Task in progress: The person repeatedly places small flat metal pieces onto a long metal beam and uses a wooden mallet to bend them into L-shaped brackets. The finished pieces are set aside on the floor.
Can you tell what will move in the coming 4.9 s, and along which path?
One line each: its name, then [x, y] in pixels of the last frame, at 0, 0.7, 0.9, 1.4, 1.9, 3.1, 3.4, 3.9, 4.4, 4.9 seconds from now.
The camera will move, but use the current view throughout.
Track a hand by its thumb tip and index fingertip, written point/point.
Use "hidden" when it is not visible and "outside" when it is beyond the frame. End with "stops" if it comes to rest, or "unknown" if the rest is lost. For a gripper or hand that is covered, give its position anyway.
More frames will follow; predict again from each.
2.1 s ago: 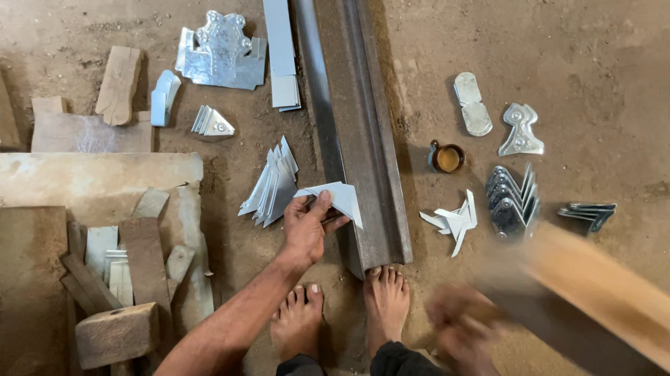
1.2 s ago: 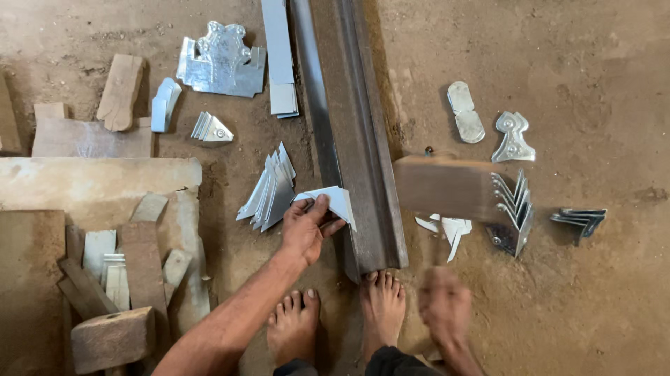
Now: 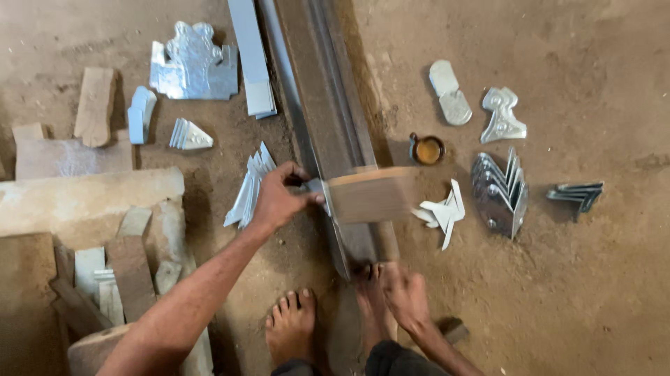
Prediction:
wooden mallet: [371, 195] [446, 191] [516, 207] [439, 208] [430, 211] [444, 268] [406, 220] [398, 192] [403, 188] [503, 197]
triangular sheet metal piece: [320, 193] [395, 208] [386, 210] [385, 212] [383, 215] [462, 230] stops
triangular sheet metal piece: hidden hidden hidden hidden hidden [264, 191] [309, 215] [311, 215] [314, 216] [317, 217]
left hand: [323, 196]/[307, 180] [376, 221]/[386, 202] [376, 229]/[381, 221] [375, 239]/[388, 218] [373, 248]/[381, 223] [263, 205]/[261, 194] [310, 220]/[314, 198] [307, 220]/[309, 194] [309, 221]/[308, 189] [312, 221]/[315, 198]
right hand: [403, 266]/[401, 286] [455, 280]/[447, 267] [484, 291]/[476, 270] [453, 296]/[453, 279] [451, 285]/[458, 271] [446, 334]/[454, 322] [418, 298]/[413, 291] [406, 279]/[401, 282] [423, 282]/[421, 286] [432, 281]/[419, 296]

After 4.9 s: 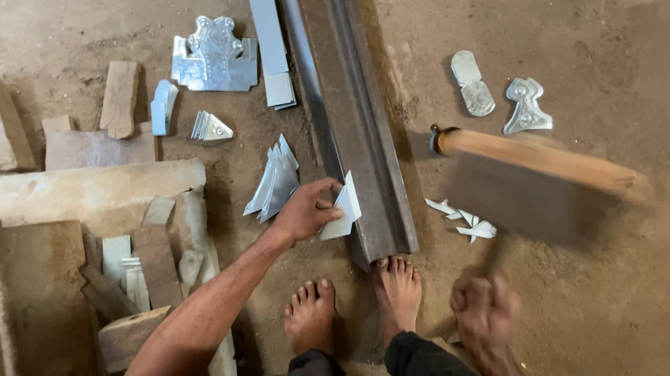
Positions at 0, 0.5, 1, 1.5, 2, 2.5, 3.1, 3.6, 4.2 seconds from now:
wooden mallet: [539, 190] [439, 209] [491, 176] [415, 183] [506, 202] [443, 191] [457, 207] [504, 257] [475, 264]
triangular sheet metal piece: [344, 210] [353, 200] [353, 199] [354, 198] [406, 191] [393, 185] [402, 190] [429, 263] [346, 178]
left hand: [339, 214]/[341, 191] [345, 211]/[343, 193] [349, 207]/[341, 197] [351, 201]/[345, 204] [391, 178]/[388, 166] [394, 176]/[392, 167] [393, 172]/[395, 167] [413, 285]/[418, 264] [333, 179]/[336, 178]
right hand: [461, 274]/[447, 290] [435, 279]/[429, 290] [457, 267]/[443, 285] [427, 266]/[423, 287] [502, 299]/[502, 280] [464, 286]/[468, 271] [471, 302]/[476, 283] [432, 278]/[425, 283] [515, 332]/[530, 328]

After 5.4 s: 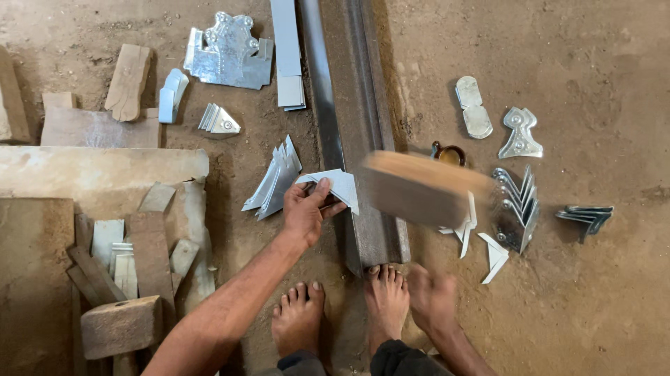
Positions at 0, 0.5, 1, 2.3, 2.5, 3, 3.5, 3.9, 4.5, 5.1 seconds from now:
wooden mallet: [424, 190] [523, 173] [554, 193] [466, 198] [484, 211] [463, 220] [477, 236] [456, 274] [434, 222] [475, 205]
triangular sheet metal piece: [337, 186] [337, 186] [342, 186] [394, 203] [392, 209] [390, 211] [395, 209] [507, 260] stops
triangular sheet metal piece: hidden hidden hidden hidden hidden hidden hidden [296, 171] [340, 209] [341, 206]
left hand: [327, 181]/[329, 180] [327, 181]/[330, 181] [329, 179]/[318, 162] [382, 225]/[394, 207] [381, 233]/[391, 216] [383, 232]/[392, 219] [389, 230]/[399, 221] [301, 185]/[289, 167] [340, 202]/[339, 190] [340, 204]/[341, 190]
right hand: [421, 268]/[421, 278] [449, 266]/[428, 285] [391, 280]/[398, 270] [461, 284]/[452, 276] [468, 282]/[461, 273] [458, 286]/[459, 276] [478, 315]/[480, 307] [460, 343]/[462, 332] [439, 301]/[434, 292] [432, 271]/[423, 268]

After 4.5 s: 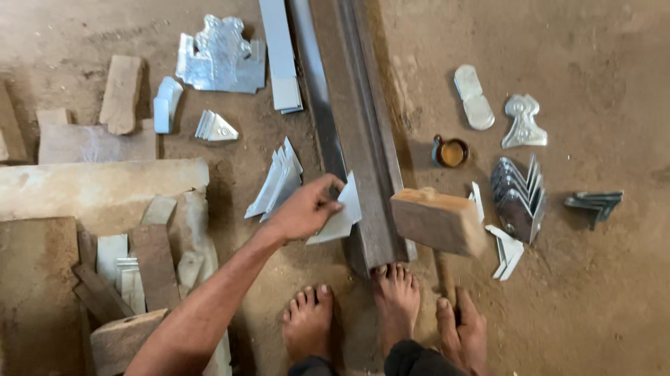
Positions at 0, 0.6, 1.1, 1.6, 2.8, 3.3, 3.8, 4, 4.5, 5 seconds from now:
wooden mallet: [438, 221] [478, 204] [548, 216] [500, 240] [529, 199] [482, 212] [487, 195] [458, 192] [444, 212] [484, 244]
triangular sheet metal piece: [341, 214] [342, 211] [346, 212] [347, 213] [355, 202] [410, 196] [401, 198] [401, 197] [400, 196] [409, 280]
left hand: [341, 208]/[340, 195] [341, 209]/[341, 194] [344, 210]/[343, 196] [344, 211]/[343, 195] [351, 204]/[342, 204] [399, 189]/[395, 177] [398, 185]/[386, 175] [396, 188]/[387, 180] [394, 186]/[388, 179] [406, 292]/[406, 267]
right hand: [447, 301]/[441, 292] [438, 272]/[429, 269] [477, 290]/[457, 292] [436, 283]/[427, 278] [450, 266]/[434, 282] [480, 298]/[479, 294] [471, 280]/[468, 273] [467, 289]/[474, 267] [457, 300]/[469, 283] [433, 295]/[436, 296]

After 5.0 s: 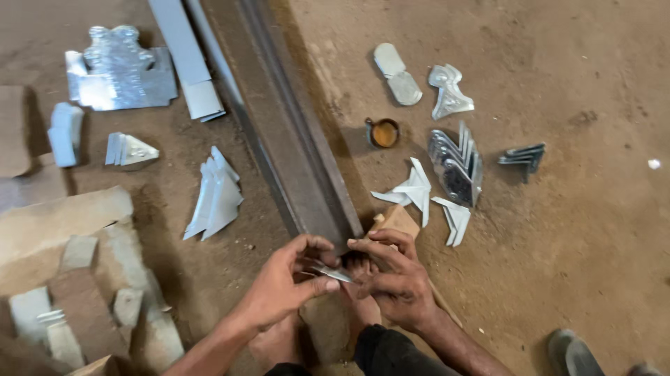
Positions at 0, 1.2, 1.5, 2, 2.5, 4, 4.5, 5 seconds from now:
wooden mallet: [397, 223] [362, 197] [403, 170] [471, 206] [363, 146] [402, 171] [416, 178] [385, 175]
triangular sheet metal piece: [333, 273] [283, 191] [287, 192] [287, 190] [285, 190] [341, 180] [339, 192] [337, 188]
left hand: [331, 286]/[329, 261] [260, 193]/[259, 190] [261, 193]/[261, 191] [261, 193]/[263, 190] [264, 192]/[265, 188] [322, 196]/[326, 179] [325, 219]/[330, 201] [322, 223]/[326, 204]
right hand: [359, 282]/[357, 284] [381, 269]/[384, 276] [400, 259]/[391, 275] [381, 253]/[382, 271] [380, 236]/[372, 260] [407, 251]/[398, 247] [410, 252]/[405, 239] [403, 248]/[405, 234]

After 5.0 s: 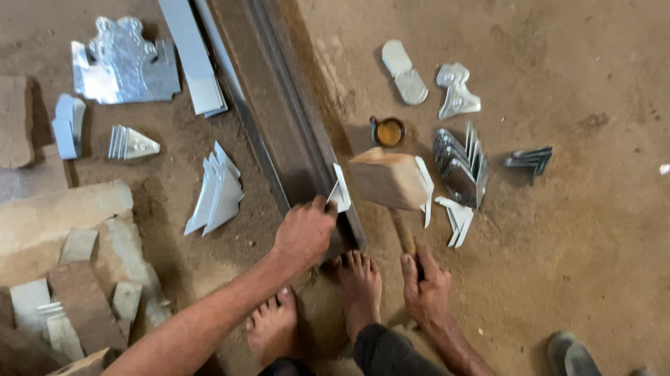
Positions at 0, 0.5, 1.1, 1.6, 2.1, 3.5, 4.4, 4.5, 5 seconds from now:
wooden mallet: [387, 180] [451, 288] stops
small brown cup: [389, 132] [389, 132] [387, 135] [301, 375] hidden hidden [393, 123] [394, 121] [386, 120]
triangular sheet metal piece: [339, 190] [457, 222] stops
left hand: [322, 227]/[326, 208] [370, 255]/[383, 215] [339, 276]/[342, 270] [340, 292]/[337, 289] [337, 295]/[331, 288] [348, 275]/[339, 264] [339, 270]/[342, 265] [348, 278]/[350, 269] [222, 205]/[207, 183]
right hand: [403, 255]/[406, 241] [475, 333]/[495, 317] [372, 151]/[388, 117] outside outside outside [372, 139]/[393, 100] [376, 145]/[408, 95] [340, 273]/[339, 255]

